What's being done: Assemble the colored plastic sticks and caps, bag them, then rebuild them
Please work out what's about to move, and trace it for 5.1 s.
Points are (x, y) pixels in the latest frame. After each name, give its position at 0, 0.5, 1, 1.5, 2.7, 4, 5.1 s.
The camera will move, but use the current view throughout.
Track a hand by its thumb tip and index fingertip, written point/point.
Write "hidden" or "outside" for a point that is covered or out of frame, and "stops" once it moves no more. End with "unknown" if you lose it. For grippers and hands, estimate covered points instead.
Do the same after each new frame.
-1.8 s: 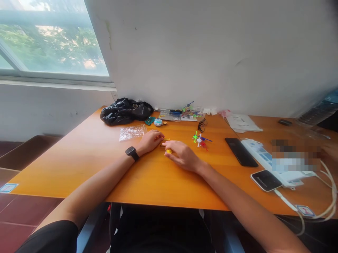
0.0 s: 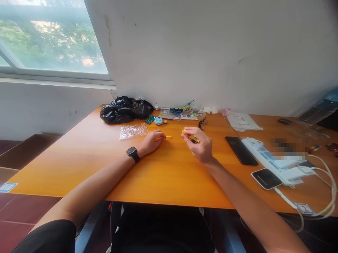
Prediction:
yellow plastic stick: (166, 137) (166, 137) (166, 136) (166, 136) (166, 137) (170, 144) (172, 146)
yellow plastic cap: (183, 131) (183, 133) (182, 132) (177, 135) hidden (173, 145) (173, 146)
left hand: (163, 138)/(166, 139) (162, 138)/(165, 140) (162, 138)/(165, 140) (160, 138)/(165, 140) (160, 139)/(165, 140) (170, 144)/(174, 145) (172, 148)/(173, 149)
right hand: (184, 135)/(184, 134) (184, 136)/(183, 137) (185, 136)/(182, 134) (179, 138)/(178, 138) (172, 144)/(174, 146) (176, 143)/(177, 145) (175, 145)/(177, 148)

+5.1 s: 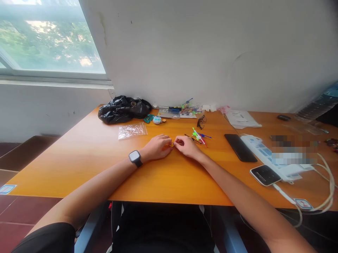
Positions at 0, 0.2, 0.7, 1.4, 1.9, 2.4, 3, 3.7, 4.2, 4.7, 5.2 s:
clear plastic bag: (132, 131) (132, 131) (132, 131) (132, 131) (134, 134) (148, 146) (157, 138) (173, 134) (171, 132) (172, 114) (168, 106)
left hand: (171, 147)/(172, 147) (172, 147)/(172, 148) (173, 149)/(172, 145) (154, 128)/(150, 121) (153, 133)/(147, 127) (153, 130)/(152, 130) (150, 120)/(148, 120) (162, 133)/(161, 129) (157, 124)/(153, 126) (166, 105)/(158, 115) (171, 120)/(168, 125)
right hand: (174, 143)/(176, 146) (173, 144)/(175, 146) (175, 141)/(175, 143) (178, 136)/(179, 144) (175, 140)/(177, 146) (176, 139)/(176, 144) (172, 144)/(173, 135) (182, 130)/(184, 133) (182, 130)/(184, 127) (177, 118)/(192, 90) (171, 121)/(156, 107)

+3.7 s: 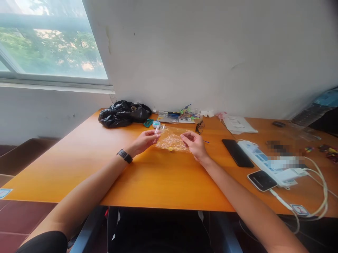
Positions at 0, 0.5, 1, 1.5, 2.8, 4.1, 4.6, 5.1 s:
clear plastic bag: (172, 138) (170, 137) (171, 122) (168, 116) hidden (139, 200) (140, 195) (144, 175)
left hand: (161, 137)/(160, 133) (156, 128)/(152, 130) (165, 111)/(158, 120) (170, 125)/(167, 130) unknown
right hand: (180, 135)/(182, 137) (181, 135)/(182, 132) (176, 123)/(190, 97) (170, 126)/(156, 113) unknown

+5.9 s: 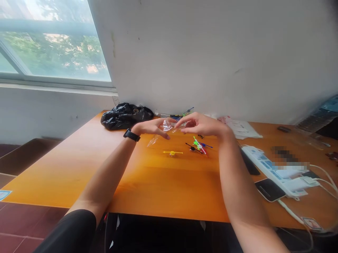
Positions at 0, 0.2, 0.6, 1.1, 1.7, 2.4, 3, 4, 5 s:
yellow plastic stick: (173, 153) (173, 153) (173, 153) (173, 153) (174, 140) (178, 124) (171, 124) hidden (168, 126)
yellow plastic cap: (173, 153) (173, 153) (173, 153) (173, 153) (175, 140) (178, 124) (171, 124) hidden (168, 126)
black stick with cap: (192, 148) (192, 148) (192, 148) (192, 148) (192, 148) (192, 148) (192, 148) (192, 148) (183, 124)
clear plastic bag: (163, 131) (164, 130) (169, 124) (167, 122) (167, 124) (173, 124) (171, 121) stops
left hand: (170, 138)/(181, 123) (173, 139)/(184, 125) (168, 140)/(177, 127) (155, 136)/(156, 129) (156, 137)/(157, 128) (167, 135)/(169, 122) (171, 130)/(171, 117) unknown
right hand: (182, 132)/(176, 130) (179, 137)/(171, 134) (179, 131)/(175, 133) (181, 148)/(181, 144) (179, 140)/(180, 141) (182, 121)/(180, 124) (176, 119)/(176, 121) (187, 129)/(190, 130) (187, 126)/(191, 128)

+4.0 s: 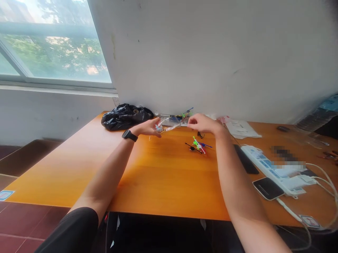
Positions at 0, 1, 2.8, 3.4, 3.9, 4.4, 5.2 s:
yellow plastic stick: hidden (168, 126) (170, 117) (166, 134) (163, 146) (161, 147) (162, 142)
yellow plastic cap: hidden (168, 126) (170, 117) (166, 134) (163, 146) (161, 147) (162, 142)
black stick with cap: (192, 148) (183, 125) (177, 116) (178, 129) (170, 139) (163, 144) (163, 138)
clear plastic bag: (172, 124) (171, 122) (173, 112) (177, 127) (171, 140) (167, 140) (166, 135)
right hand: (187, 129)/(190, 130) (187, 126)/(190, 129) (181, 110)/(186, 116) (181, 132)/(185, 133) (175, 135)/(178, 135) unknown

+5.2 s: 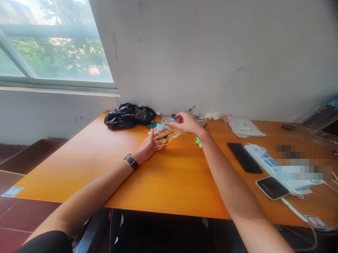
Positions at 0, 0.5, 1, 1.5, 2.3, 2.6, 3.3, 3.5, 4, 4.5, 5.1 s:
yellow plastic stick: (164, 141) (163, 143) (163, 142) (163, 144) (162, 145) (160, 145) (161, 149) (161, 150) (163, 148) (161, 151) (160, 147)
yellow plastic cap: (164, 141) (163, 143) (163, 142) (163, 144) (162, 145) (160, 145) (161, 149) (161, 150) (163, 148) (161, 151) (160, 147)
black stick with cap: (165, 137) (166, 140) (166, 140) (166, 141) (165, 141) (162, 140) (165, 145) (165, 145) (166, 144) (165, 147) (164, 144)
clear plastic bag: (168, 134) (169, 136) (169, 135) (169, 137) (168, 138) (167, 138) (166, 140) (166, 140) (170, 140) (170, 142) (167, 138)
green stick with cap: (198, 141) (198, 141) (198, 141) (198, 141) (198, 141) (198, 141) (198, 141) (198, 141) (198, 141) (196, 142) (189, 122)
left hand: (154, 128)/(164, 130) (157, 128)/(166, 133) (157, 129)/(167, 136) (155, 128)/(165, 137) (157, 129)/(165, 137) (157, 131)/(165, 138) (154, 129)/(167, 134) (157, 130)/(167, 135) (163, 137)/(167, 137) (158, 132)/(167, 140) (153, 130)/(164, 136)
right hand: (170, 125)/(175, 119) (168, 131)/(170, 113) (167, 131)/(164, 112) (171, 133)/(171, 112) (167, 132)/(165, 116) (167, 129)/(162, 119) (170, 140)/(161, 128) (170, 140)/(161, 128) (193, 131)/(193, 132) (191, 137)/(194, 136) (194, 116)/(195, 114)

